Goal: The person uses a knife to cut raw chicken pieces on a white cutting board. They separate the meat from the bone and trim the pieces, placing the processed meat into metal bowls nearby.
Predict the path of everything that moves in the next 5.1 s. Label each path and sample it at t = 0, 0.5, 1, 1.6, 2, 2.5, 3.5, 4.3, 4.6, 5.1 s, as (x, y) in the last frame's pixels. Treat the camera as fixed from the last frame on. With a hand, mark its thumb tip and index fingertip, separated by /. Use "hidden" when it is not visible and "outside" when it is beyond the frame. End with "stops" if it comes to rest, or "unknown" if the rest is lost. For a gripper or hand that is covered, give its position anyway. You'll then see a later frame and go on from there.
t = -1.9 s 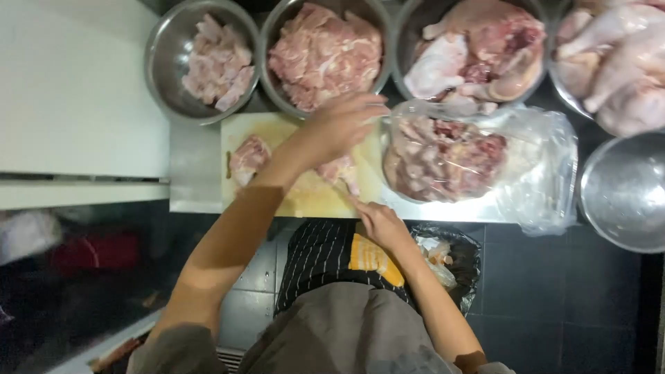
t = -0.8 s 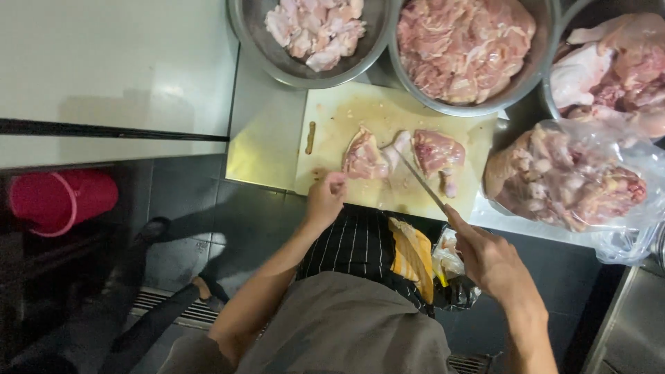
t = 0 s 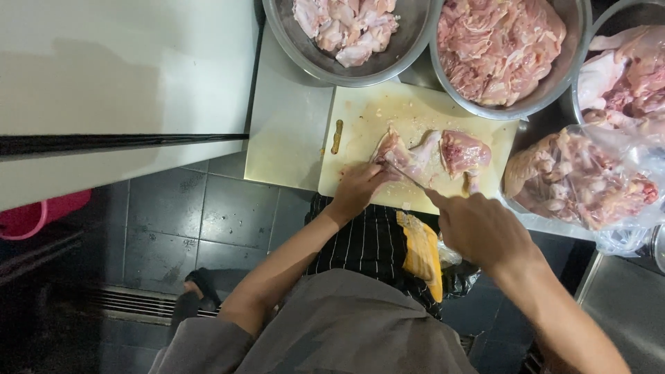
yellow-handled knife: (418, 185) (422, 184) (443, 191) (478, 194) (479, 190) (477, 183) (484, 190) (496, 192) (507, 190) (522, 191)
raw chicken leg: (400, 156) (400, 159) (409, 165) (421, 164) (424, 169) (421, 167) (413, 167) (428, 168) stops
left hand: (385, 181)/(389, 174) (390, 177)/(391, 171) (388, 182)/(391, 174) (396, 171)/(395, 170) (403, 173)/(404, 174) (396, 171)/(397, 172) (404, 188)/(414, 163) (431, 184)/(435, 158) stops
right hand: (444, 213)/(431, 201) (454, 200)/(449, 205) (488, 218)/(474, 218) (530, 216)/(507, 217) (530, 204)/(523, 209) (516, 194)/(508, 195) (534, 192)/(507, 194) (572, 194)/(511, 187) (570, 195)/(531, 192) (580, 187)/(533, 193)

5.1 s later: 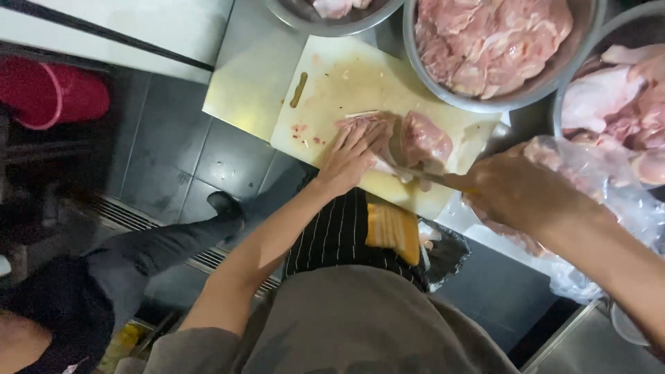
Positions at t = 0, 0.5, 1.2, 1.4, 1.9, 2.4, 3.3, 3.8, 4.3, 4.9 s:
yellow-handled knife: (430, 178) (449, 191) (487, 208) (483, 222) (439, 205) (384, 196) (387, 187) (375, 180) (384, 176) (383, 176)
raw chicken leg: (369, 140) (371, 138) (377, 154) (365, 152) (359, 138) (357, 140) (359, 132) (360, 137) (362, 138) (364, 144)
left hand: (374, 160)/(385, 131) (372, 162)/(376, 149) (369, 146)/(389, 145) (366, 139)/(363, 139) (346, 142)/(332, 148) (361, 129)/(368, 127) (351, 126)/(365, 119) (342, 127)/(349, 122) (356, 125)/(357, 118) (363, 116)/(357, 126)
right hand: (486, 186)/(443, 183) (500, 210)/(471, 198) (527, 261)/(510, 221) (506, 272)/(497, 231) (442, 256)/(453, 219) (398, 252)/(390, 218) (403, 243)/(391, 215) (396, 239)/(383, 208) (409, 225)/(393, 200) (408, 228)/(391, 204)

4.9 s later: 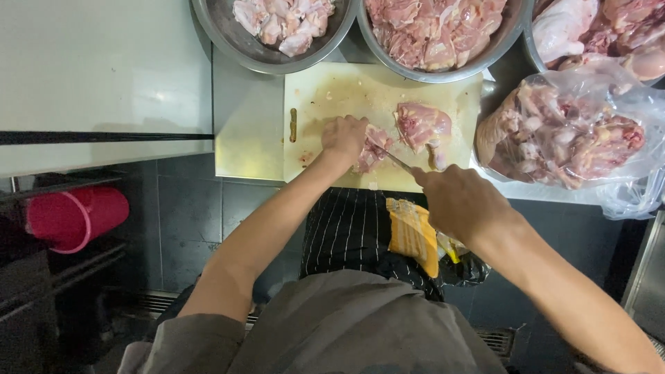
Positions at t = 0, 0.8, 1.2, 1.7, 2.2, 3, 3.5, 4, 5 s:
yellow-handled knife: (402, 165) (425, 174) (458, 194) (471, 182) (434, 181) (422, 179) (424, 145) (477, 126) (398, 151)
raw chicken leg: (371, 148) (374, 150) (368, 145) (372, 146) (366, 150) (370, 148) (397, 161) (377, 151) (337, 135)
left hand: (361, 124)/(359, 135) (372, 148)/(365, 139) (358, 131)/(350, 125) (367, 143)/(368, 134) (363, 148)/(369, 144) (371, 153)/(365, 154) (402, 154)/(396, 166) (383, 147)/(381, 138) (321, 129)/(315, 131)
right hand: (445, 202)/(420, 188) (472, 208)/(445, 193) (514, 240)/(487, 213) (517, 227)/(493, 203) (472, 233)/(454, 208) (444, 226)/(430, 209) (448, 181)/(429, 171) (493, 173)/(484, 162) (421, 194)/(411, 170)

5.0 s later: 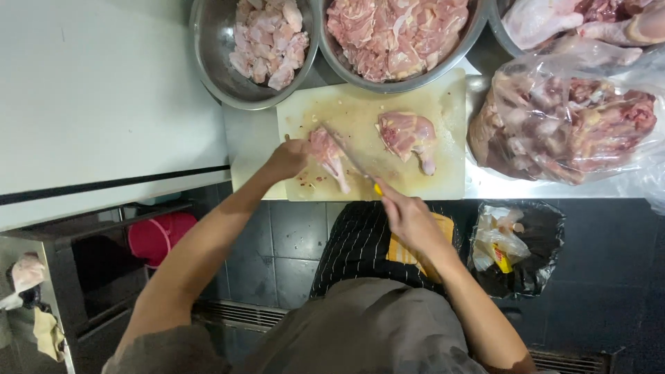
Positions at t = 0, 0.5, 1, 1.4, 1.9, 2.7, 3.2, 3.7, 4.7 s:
yellow-handled knife: (359, 166) (351, 167) (347, 171) (342, 166) (343, 174) (360, 166) (351, 165) (353, 168) (404, 170)
raw chicken leg: (327, 154) (344, 151) (344, 151) (339, 155) (340, 152) (347, 153) (351, 151) (351, 157) (344, 158)
left hand: (308, 152)/(308, 153) (328, 165)/(324, 166) (333, 174)/(327, 173) (324, 177)/(322, 179) (319, 169)/(333, 175) (333, 177)/(331, 181) (333, 177)/(331, 179) (334, 182)/(331, 184) (335, 171)/(331, 140)
right hand: (386, 205)/(375, 182) (375, 202)/(367, 193) (369, 206)/(357, 183) (368, 206)/(358, 180) (370, 212)/(356, 187) (397, 203)/(378, 182) (387, 200)/(370, 183) (387, 211)/(372, 186) (427, 219)/(420, 188)

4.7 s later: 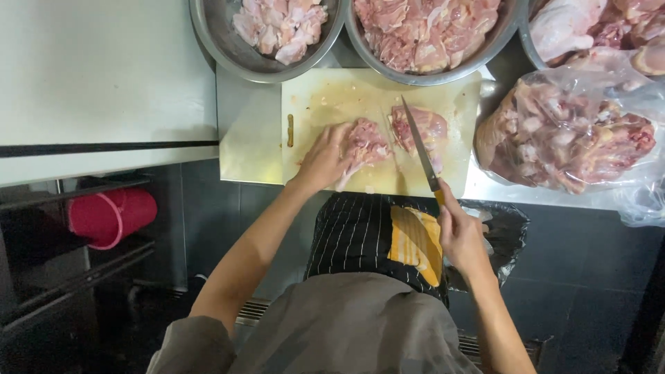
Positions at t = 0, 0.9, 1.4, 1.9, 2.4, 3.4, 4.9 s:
yellow-handled knife: (426, 164) (385, 186) (363, 173) (355, 169) (367, 182) (461, 186) (404, 112)
raw chicken leg: (364, 145) (346, 136) (348, 135) (346, 135) (350, 137) (353, 139) (364, 147)
left hand: (352, 158)/(352, 125) (342, 145)/(336, 136) (343, 150)/(341, 140) (348, 147)/(339, 140) (351, 152)/(343, 146) (340, 151)/(353, 149) (373, 165)/(383, 125)
right hand: (446, 216)/(441, 185) (421, 221)/(401, 201) (399, 207)/(387, 194) (384, 198)/(375, 185) (403, 213)/(387, 196) (486, 242)/(484, 214) (432, 162)/(437, 150)

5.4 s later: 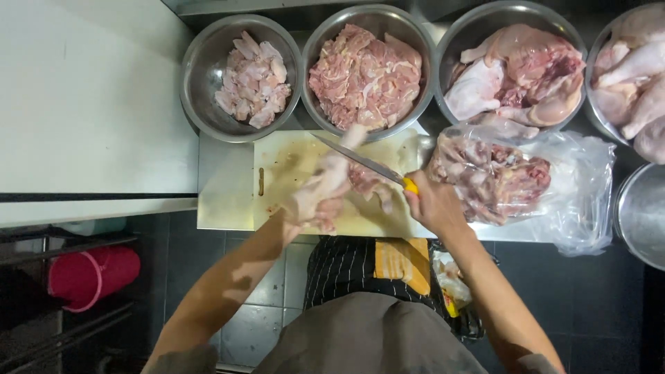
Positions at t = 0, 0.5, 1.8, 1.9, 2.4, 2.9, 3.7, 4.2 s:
yellow-handled knife: (378, 168) (378, 173) (366, 178) (375, 173) (384, 178) (343, 167) (365, 201) (355, 223)
raw chicken leg: (325, 187) (330, 192) (289, 192) (315, 192) (344, 190) (330, 187) (304, 181) (304, 185)
left hand: (328, 176)/(332, 193) (336, 193)/(342, 181) (308, 186)/(327, 180) (327, 186)/(337, 192) (342, 200)/(351, 181) (334, 187)/(329, 182) (315, 187)/(296, 174) (304, 193)/(293, 178)
right hand: (402, 191)/(404, 181) (390, 198)/(390, 193) (384, 209)/(390, 194) (390, 206)/(394, 190) (399, 203)/(398, 198) (366, 206)/(370, 222) (379, 229)/(389, 245) (380, 255)/(382, 233)

